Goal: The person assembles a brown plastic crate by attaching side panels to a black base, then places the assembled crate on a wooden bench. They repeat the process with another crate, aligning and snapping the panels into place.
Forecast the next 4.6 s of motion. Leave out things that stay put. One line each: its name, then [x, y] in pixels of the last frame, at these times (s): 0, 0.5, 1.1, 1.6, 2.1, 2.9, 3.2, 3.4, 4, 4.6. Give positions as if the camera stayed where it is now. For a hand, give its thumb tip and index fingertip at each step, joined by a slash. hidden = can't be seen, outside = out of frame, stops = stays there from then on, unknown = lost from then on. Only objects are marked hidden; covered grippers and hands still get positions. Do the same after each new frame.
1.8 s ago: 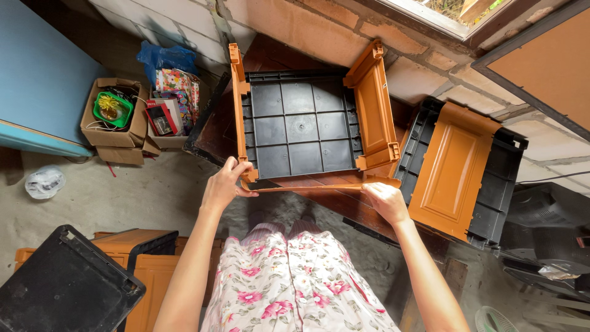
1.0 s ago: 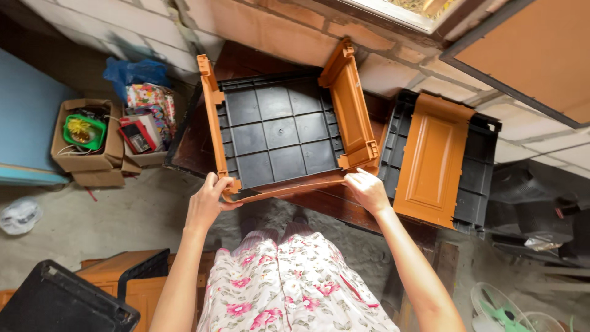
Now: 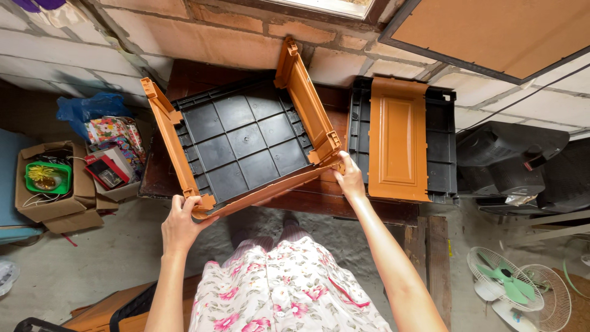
black crate base with brown sides: [246, 140] [249, 143] [246, 140] [240, 140] [247, 145] [253, 146] [253, 141] [253, 141] [257, 145] [266, 152]
brown plastic panel: [267, 192] [267, 194] [259, 193] [249, 196] [232, 202] [238, 202] [241, 200] [245, 203] [240, 205] [243, 207]
left hand: [216, 216]/[198, 200] [215, 217]/[197, 204] [201, 209]/[185, 196] [189, 209]/[176, 189] [276, 200]/[278, 184] [268, 194]/[268, 194] [268, 203]/[274, 199] [271, 207]/[281, 201] [270, 213]/[279, 208] [279, 209]/[289, 201]
right hand: [332, 170]/[340, 152] [336, 170]/[339, 158] [329, 172]/[329, 162] [322, 185]/[325, 172] [326, 187]/[328, 176] [326, 170]/[314, 162] [324, 169]/[314, 161] [324, 173]/[318, 163] [327, 180]/[321, 174] [336, 169]/[328, 175]

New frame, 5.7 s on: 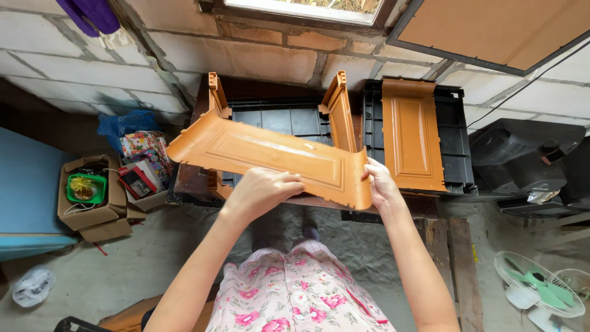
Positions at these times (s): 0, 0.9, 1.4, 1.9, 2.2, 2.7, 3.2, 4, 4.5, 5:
black crate base with brown sides: [277, 129] [277, 129] [277, 129] [277, 129] [277, 129] [277, 129] [277, 129] [285, 132] [285, 142] [284, 155]
brown plastic panel: [272, 159] [279, 121] [280, 101] [281, 109] [282, 110] [284, 106] [286, 104] [282, 100] stops
left hand: [296, 192]/[298, 185] [203, 117]/[194, 102] [214, 105]/[203, 90] [218, 118]/[208, 97] [218, 113]/[214, 90] [221, 102]/[224, 89] [226, 104]/[218, 72] [228, 92]/[218, 88] [231, 89]/[223, 81] [231, 89]/[224, 84]
right hand: [362, 175]/[355, 154] [359, 139]/[362, 123] [355, 104]/[358, 97] [356, 104]/[354, 93] [353, 103]/[354, 94] [352, 105]/[351, 97] [351, 101]/[351, 95] [346, 90]/[345, 83] stops

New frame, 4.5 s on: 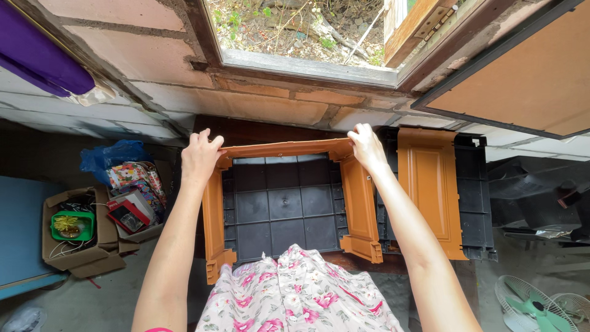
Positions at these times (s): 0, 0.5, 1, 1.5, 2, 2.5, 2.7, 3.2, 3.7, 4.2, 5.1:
left hand: [225, 150]/[216, 143] [226, 149]/[218, 146] [222, 147]/[216, 142] [214, 146]/[209, 143] [213, 150]/[210, 142] [220, 174]/[207, 145] [229, 188]/[217, 161] [259, 224]/[258, 199] [276, 256]/[274, 233] [301, 276]/[306, 253] [408, 235]/[404, 213]
right hand: [352, 141]/[352, 138] [353, 143]/[353, 141] [354, 144]/[354, 140] [355, 152]/[357, 139] [353, 153]/[358, 136] [355, 178]/[361, 151] [352, 189]/[355, 163] [341, 214]/[347, 188] [345, 253]/[353, 228] [371, 273]/[383, 253] [450, 247]/[458, 227]

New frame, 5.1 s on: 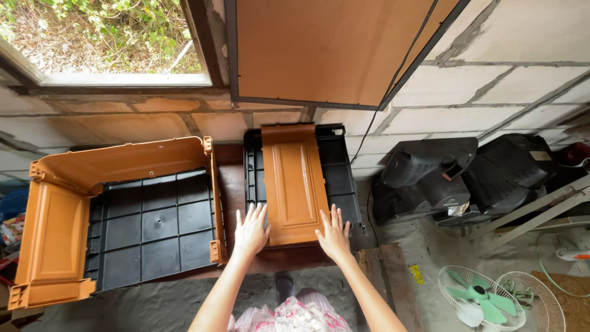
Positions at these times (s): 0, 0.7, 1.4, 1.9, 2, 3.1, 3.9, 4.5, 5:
brown plastic panel: [294, 186] [294, 192] [282, 187] [204, 259] [198, 268] [79, 278] [84, 232] [101, 241] [121, 249]
left hand: [269, 226]/[264, 204] [282, 228]/[268, 218] [265, 236]/[260, 233] [140, 284]/[98, 269] [112, 299]/[62, 287] outside outside [9, 254]/outside [40, 258]/[25, 257]
right hand: [317, 232]/[324, 211] [320, 215]/[330, 203] [324, 192]/[323, 201] [251, 227]/[253, 237] [239, 236]/[240, 245] [162, 250]/[162, 256] [162, 215]/[172, 188] [189, 213]/[201, 198] [190, 228]/[206, 218]

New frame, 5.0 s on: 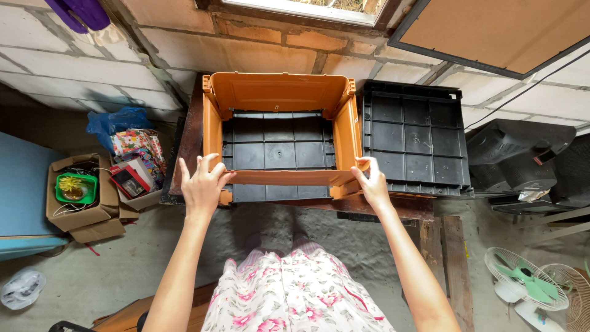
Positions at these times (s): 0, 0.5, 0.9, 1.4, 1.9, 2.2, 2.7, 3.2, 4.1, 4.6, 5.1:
brown plastic panel: [288, 177] [284, 178] [281, 175] [281, 188] [280, 198] [280, 197] [282, 198] stops
left hand: [234, 173]/[220, 170] [219, 182]/[222, 161] [216, 186]/[208, 152] [212, 196]/[209, 175] [209, 206]/[210, 189] [210, 205]/[211, 193] [214, 207]/[206, 197] [214, 206]/[207, 195] [214, 206]/[207, 196] [222, 211]/[217, 194] [204, 170]/[193, 159]
right hand: [352, 168]/[359, 162] [349, 171]/[357, 164] [348, 170]/[355, 161] [346, 176]/[352, 167] [345, 199]/[354, 187] [351, 199]/[355, 190] [353, 200]/[357, 191] [354, 203]/[355, 191] [349, 201]/[353, 189] [347, 189]/[345, 189] [355, 166]/[367, 156]

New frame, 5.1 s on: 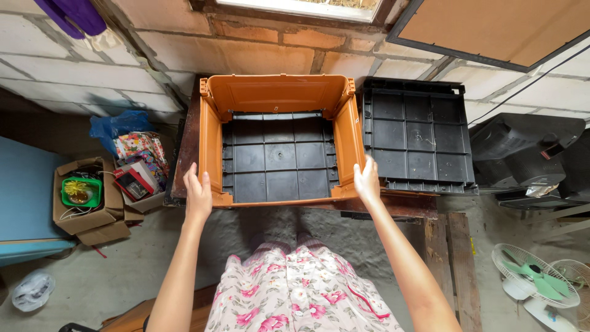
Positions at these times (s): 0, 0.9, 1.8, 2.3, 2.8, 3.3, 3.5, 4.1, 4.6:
black crate base with brown sides: [279, 155] [281, 156] [279, 170] [278, 183] [299, 198] [328, 235] [342, 254] [424, 296] [488, 311]
brown plastic panel: [277, 94] [278, 94] [281, 107] [286, 118] [320, 132] [351, 166] [368, 188] [483, 254] [562, 290]
brown plastic panel: [282, 203] [286, 205] [277, 225] [273, 239] [281, 258] [301, 296] [314, 314] outside outside
left hand: [204, 172]/[193, 161] [214, 188]/[204, 169] [202, 178]/[199, 178] [194, 183]/[196, 181] [209, 183]/[209, 179] [233, 212]/[231, 205] [251, 226]/[248, 220] [362, 235]/[355, 227] [446, 241]/[437, 236]
right hand: [357, 164]/[368, 154] [361, 172]/[368, 161] [362, 188]/[366, 186] [363, 204]/[366, 207] [382, 240]/[383, 249] [411, 283]/[409, 290] [423, 305]/[421, 313] outside outside

